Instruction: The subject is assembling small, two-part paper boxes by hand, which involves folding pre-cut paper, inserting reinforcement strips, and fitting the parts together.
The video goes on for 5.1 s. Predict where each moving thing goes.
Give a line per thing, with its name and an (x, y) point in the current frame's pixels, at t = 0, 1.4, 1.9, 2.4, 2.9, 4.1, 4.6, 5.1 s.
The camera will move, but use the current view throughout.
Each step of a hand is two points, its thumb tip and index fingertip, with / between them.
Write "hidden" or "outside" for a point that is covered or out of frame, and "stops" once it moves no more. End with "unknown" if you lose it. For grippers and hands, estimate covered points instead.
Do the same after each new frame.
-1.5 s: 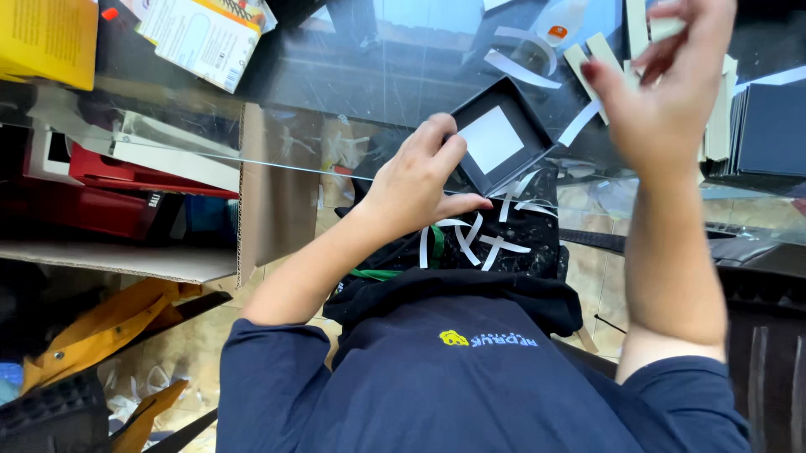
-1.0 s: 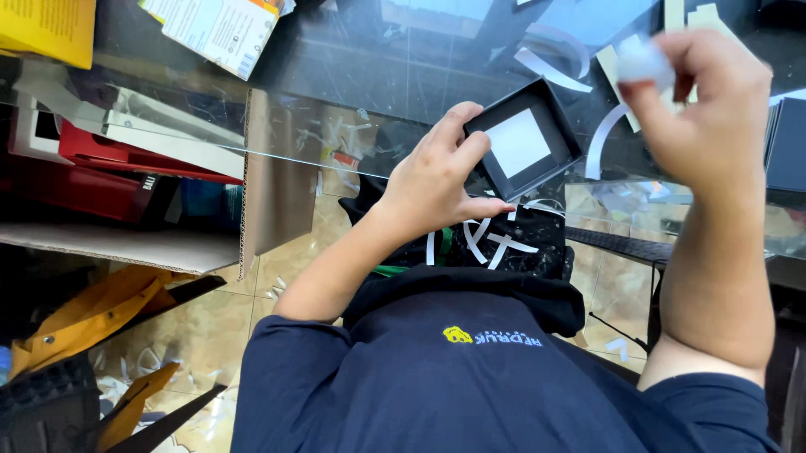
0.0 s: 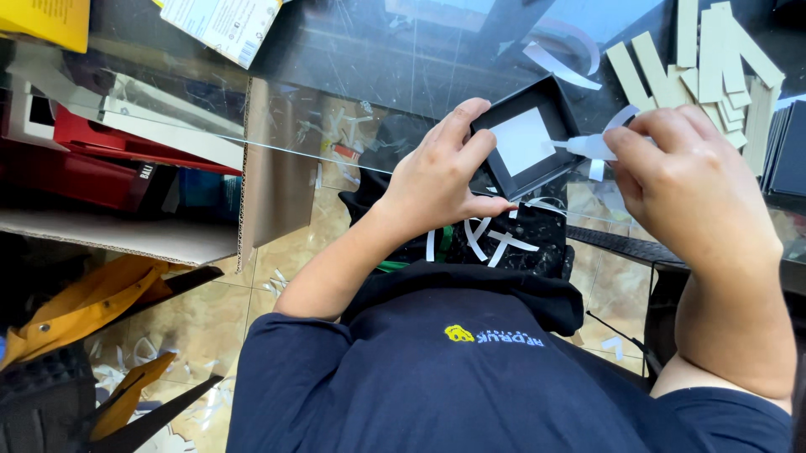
open black box tray: (526, 138) (534, 138) (537, 140) (537, 151) (537, 156) (528, 152) (524, 155) (528, 166)
small white glue bottle: (594, 146) (650, 1) (629, 11) stops
black square insert card: (795, 151) (795, 151) outside (678, 172) (558, 143) (525, 152) (522, 153) (525, 166)
left hand: (504, 208)/(483, 149) (511, 201)/(487, 152) (514, 202)/(491, 154) (502, 212)/(495, 156) (494, 214)/(494, 136) (493, 213)/(496, 141) (495, 214)/(504, 135) (527, 228)/(501, 150)
right hand: (631, 156)/(618, 143) (634, 7)/(674, 8) outside (739, 159)/(757, 193) (594, 117)/(599, 96) (557, 133)/(568, 127) (556, 129)/(566, 109) (552, 138)/(557, 123)

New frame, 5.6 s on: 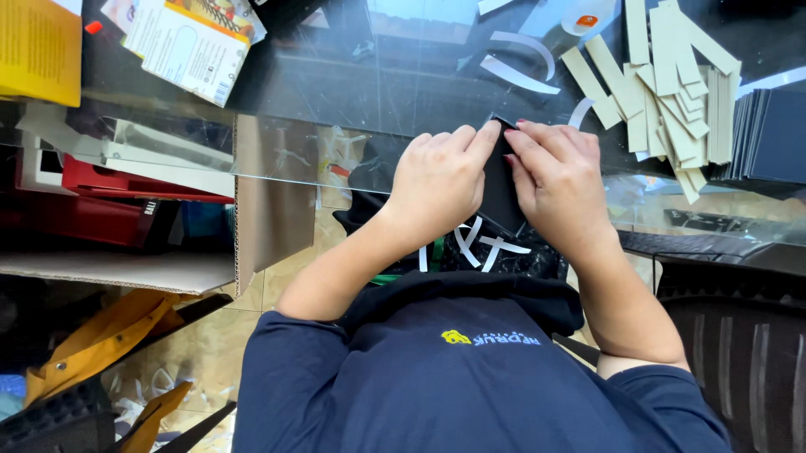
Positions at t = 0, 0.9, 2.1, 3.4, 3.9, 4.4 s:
open black box tray: (504, 176) (505, 175) (517, 165) (512, 181) (526, 171) (530, 171)
black square insert card: (502, 180) (502, 182) (517, 165) (509, 179) (523, 171) (530, 171)
left hand: (473, 157)/(494, 127) (476, 159)/(493, 127) (476, 156)/(488, 122) (482, 181)/(495, 142) (495, 183)/(495, 160) (488, 181)/(501, 143)
right hand: (508, 152)/(507, 134) (500, 143)/(524, 154) (528, 179)/(558, 160) (508, 185)/(519, 151) (525, 173)/(544, 129) (526, 200)/(563, 162)

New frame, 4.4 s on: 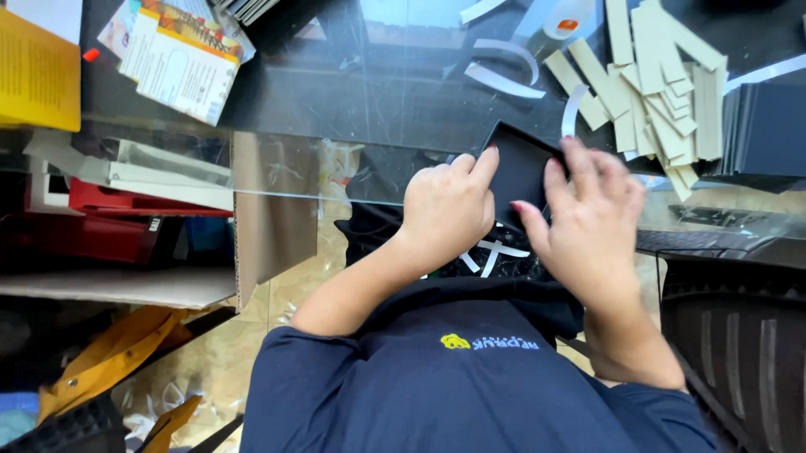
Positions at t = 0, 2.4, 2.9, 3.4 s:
left hand: (479, 187)/(490, 150) outside unknown
right hand: (518, 205)/(552, 166) (498, 196)/(489, 188) (502, 191)/(495, 184) (501, 201)/(493, 196)

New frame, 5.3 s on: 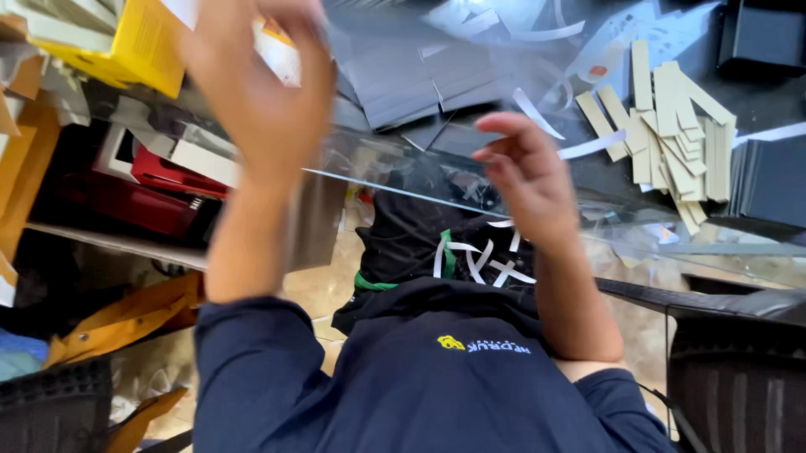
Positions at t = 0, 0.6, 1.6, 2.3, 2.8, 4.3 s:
black folding box blank with gold lettering: hidden (498, 128) (497, 214) (526, 225) (538, 149) (523, 192)
white tape backing strip: hidden hidden (484, 195) (527, 247) (526, 200) hidden
right hand: (485, 158)/(483, 120) (485, 193)/(530, 135) (505, 256)/(535, 223) (592, 275)/(593, 256) (558, 202)/(557, 195) (565, 182)/(553, 179)

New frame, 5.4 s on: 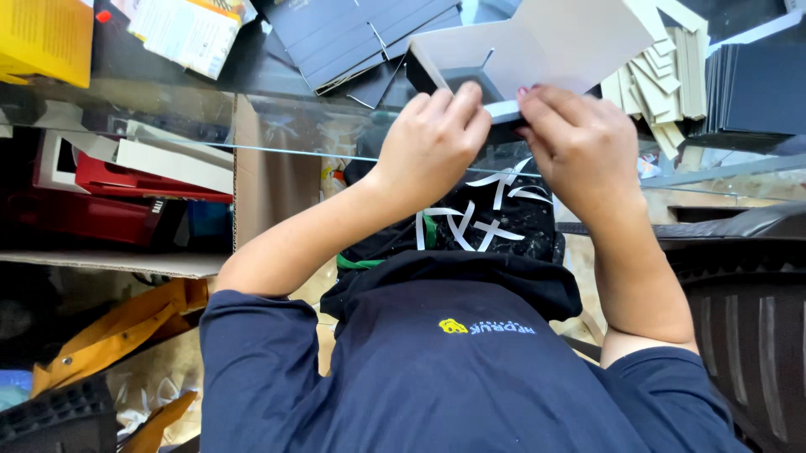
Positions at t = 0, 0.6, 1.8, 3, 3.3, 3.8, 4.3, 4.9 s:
black folding box blank with gold lettering: (510, 69) (515, 110) (480, 90) (485, 140) (483, 132) (484, 129) (453, 112) (478, 113)
white tape backing strip: (502, 111) (497, 162) hidden (483, 173) (479, 169) (483, 162) (632, 131) hidden
white tape backing strip: hidden hidden hidden hidden hidden hidden (486, 156) (516, 146)
left hand: (468, 115)/(472, 112) (408, 169)/(469, 147) (438, 148)/(450, 142) (458, 182)/(474, 111) (463, 163)/(470, 102) (479, 159)/(469, 93) (456, 176)/(401, 59) (492, 180)/(425, 55)
right hand: (523, 122)/(522, 104) (511, 195)/(508, 164) (506, 140)/(524, 152) (490, 211)/(504, 180) (491, 190)/(500, 161) (491, 187)/(500, 142) (661, 148)/(650, 135) (517, 165)/(521, 170)

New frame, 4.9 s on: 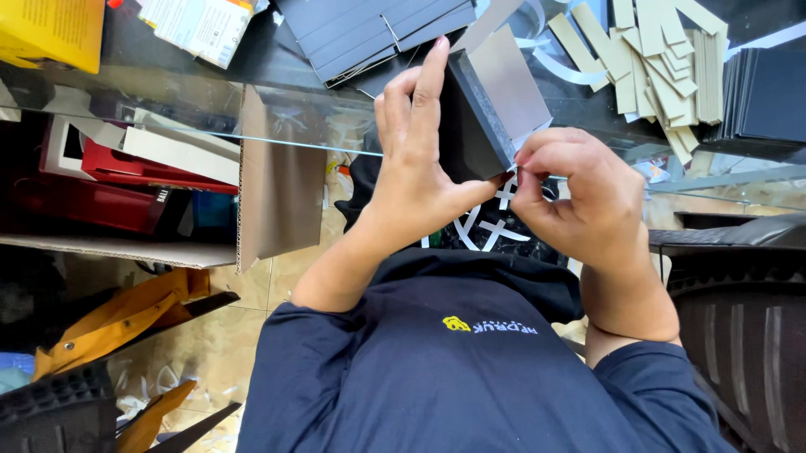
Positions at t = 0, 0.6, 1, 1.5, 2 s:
black folding box blank with gold lettering: (491, 107) (500, 98) (480, 101) (483, 102) (430, 103)
white tape backing strip: (529, 141) (535, 134) (522, 135) (524, 133) (692, 93)
left hand: (502, 176)/(439, 45) (524, 170)/(426, 52) (498, 168)/(412, 48) (506, 169)/(416, 55) (451, 178)/(359, 45)
right hand: (529, 161)/(533, 166) (536, 163)/(559, 160) (616, 128)/(616, 141) (525, 162)/(534, 161) (721, 114)/(717, 116)

